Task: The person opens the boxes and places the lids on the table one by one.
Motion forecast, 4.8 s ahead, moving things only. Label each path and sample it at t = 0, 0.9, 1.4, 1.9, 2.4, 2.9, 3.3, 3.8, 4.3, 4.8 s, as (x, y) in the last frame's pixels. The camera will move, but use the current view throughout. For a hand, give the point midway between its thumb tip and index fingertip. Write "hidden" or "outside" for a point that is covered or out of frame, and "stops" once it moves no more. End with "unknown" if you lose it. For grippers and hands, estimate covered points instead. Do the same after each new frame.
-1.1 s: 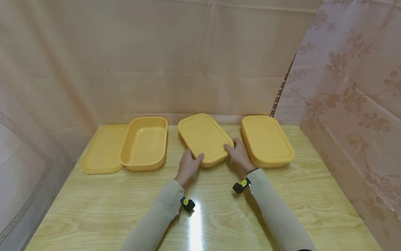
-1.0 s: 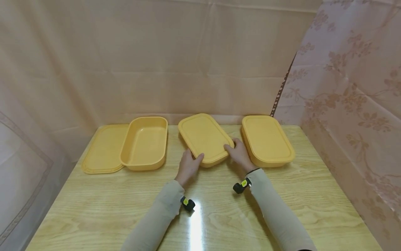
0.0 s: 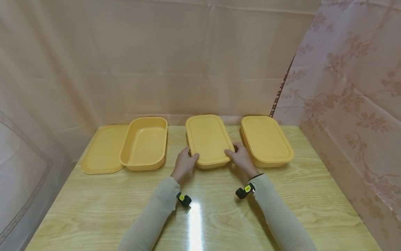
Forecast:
yellow plastic box: (210, 146) (214, 147) (217, 148) (219, 148) (221, 148) (223, 148) stops
yellow plastic lid: (209, 139) (214, 140) (217, 141) (219, 141) (221, 141) (224, 141) stops
left hand: (197, 151) (199, 150) (203, 150) (204, 150) (206, 150) (209, 151) stops
right hand: (228, 148) (231, 148) (234, 149) (236, 149) (239, 149) (241, 150) (242, 150) stops

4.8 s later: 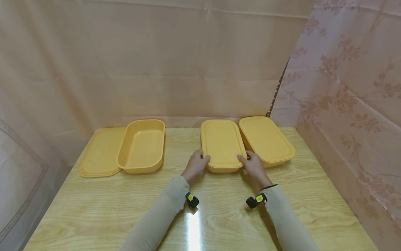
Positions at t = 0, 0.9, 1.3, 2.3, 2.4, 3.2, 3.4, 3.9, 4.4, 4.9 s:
left hand: (209, 153) (208, 152) (208, 152) (211, 149) (213, 149) (231, 157) (234, 161) (234, 164) stops

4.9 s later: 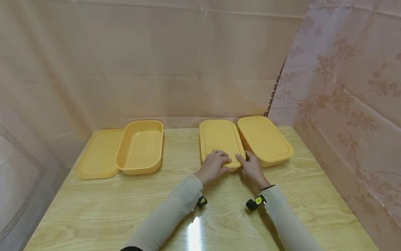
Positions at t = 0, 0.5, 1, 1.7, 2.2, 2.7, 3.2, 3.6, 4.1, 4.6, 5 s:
right hand: (239, 153) (238, 154) (237, 159) stops

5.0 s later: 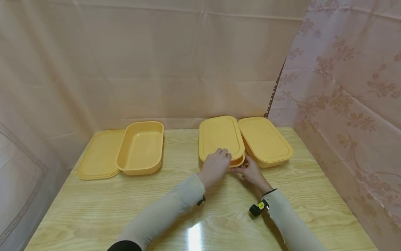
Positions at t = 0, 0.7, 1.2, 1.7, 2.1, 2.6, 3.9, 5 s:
yellow plastic lid: (221, 139) (220, 136) (218, 134) (216, 132) (214, 131) (211, 129) (204, 128) (198, 131)
left hand: (229, 160) (225, 158) (223, 154) (221, 156) (220, 155) (216, 153) (207, 151) (200, 151)

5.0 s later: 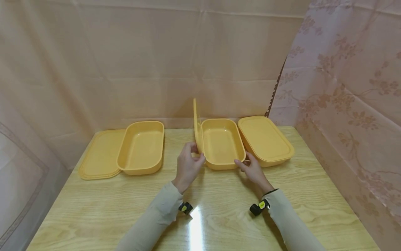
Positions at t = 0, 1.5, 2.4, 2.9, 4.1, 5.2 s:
yellow plastic lid: (198, 130) (195, 133) (194, 135) (194, 136) stops
left hand: (200, 151) (195, 152) (194, 153) (194, 154) (197, 157) (193, 159)

